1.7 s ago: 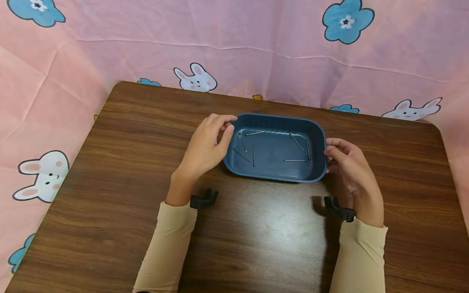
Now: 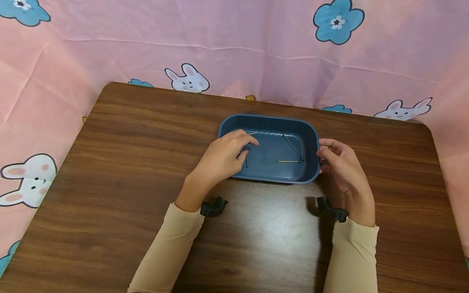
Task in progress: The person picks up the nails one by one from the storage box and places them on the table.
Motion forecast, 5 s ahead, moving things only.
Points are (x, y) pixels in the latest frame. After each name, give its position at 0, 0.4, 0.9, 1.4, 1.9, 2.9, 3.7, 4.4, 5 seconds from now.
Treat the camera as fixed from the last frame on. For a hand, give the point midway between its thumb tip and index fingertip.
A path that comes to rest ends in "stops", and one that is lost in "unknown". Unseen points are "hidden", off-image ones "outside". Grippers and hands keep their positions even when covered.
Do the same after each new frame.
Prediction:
left hand: (244, 149) (245, 152) (246, 158) (243, 158) (240, 158) (245, 156) (246, 154) (242, 148) (247, 145)

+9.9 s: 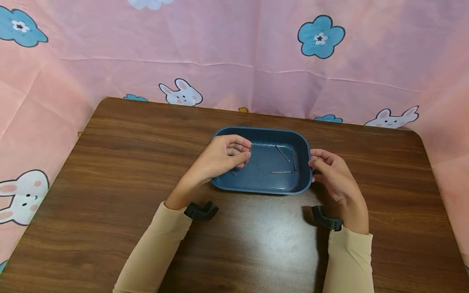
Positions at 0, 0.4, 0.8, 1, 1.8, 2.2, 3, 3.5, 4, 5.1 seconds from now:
thin metal nail: (249, 153) (249, 153) (244, 151) (240, 149) (234, 148) (227, 147) (224, 146) (219, 145) (218, 149) (204, 145)
left hand: (243, 152) (242, 152) (237, 149) (233, 147) (228, 145) (221, 142) (217, 142) (212, 143) (211, 147) (196, 142)

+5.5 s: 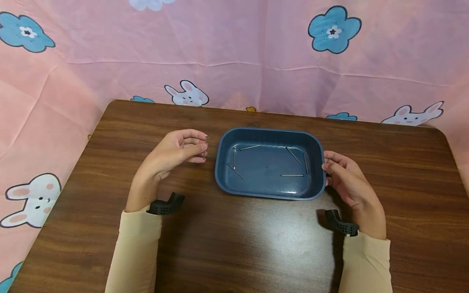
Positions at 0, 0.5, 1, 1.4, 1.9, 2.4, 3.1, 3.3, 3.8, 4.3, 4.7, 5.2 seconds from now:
left hand: (199, 144) (197, 144) (198, 146) (197, 148) (196, 147) (197, 148) (196, 149) (195, 149) stops

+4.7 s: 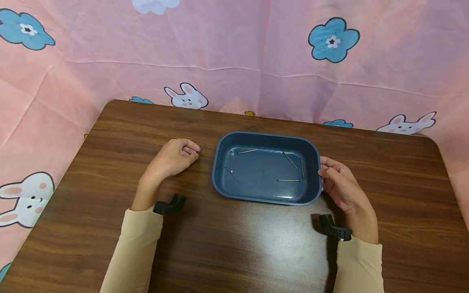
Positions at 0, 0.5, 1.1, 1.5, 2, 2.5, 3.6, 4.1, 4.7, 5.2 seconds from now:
left hand: (191, 154) (191, 154) (189, 154) (188, 154) (189, 154) (189, 152) (193, 146) (194, 144) (196, 142) (206, 142)

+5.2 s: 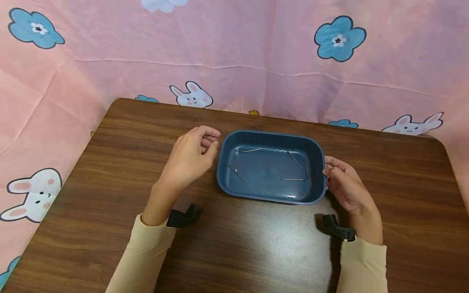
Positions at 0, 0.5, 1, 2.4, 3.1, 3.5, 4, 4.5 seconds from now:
left hand: (210, 140) (212, 139) (220, 143) (238, 155) (239, 158) (241, 157) (238, 157) (243, 157)

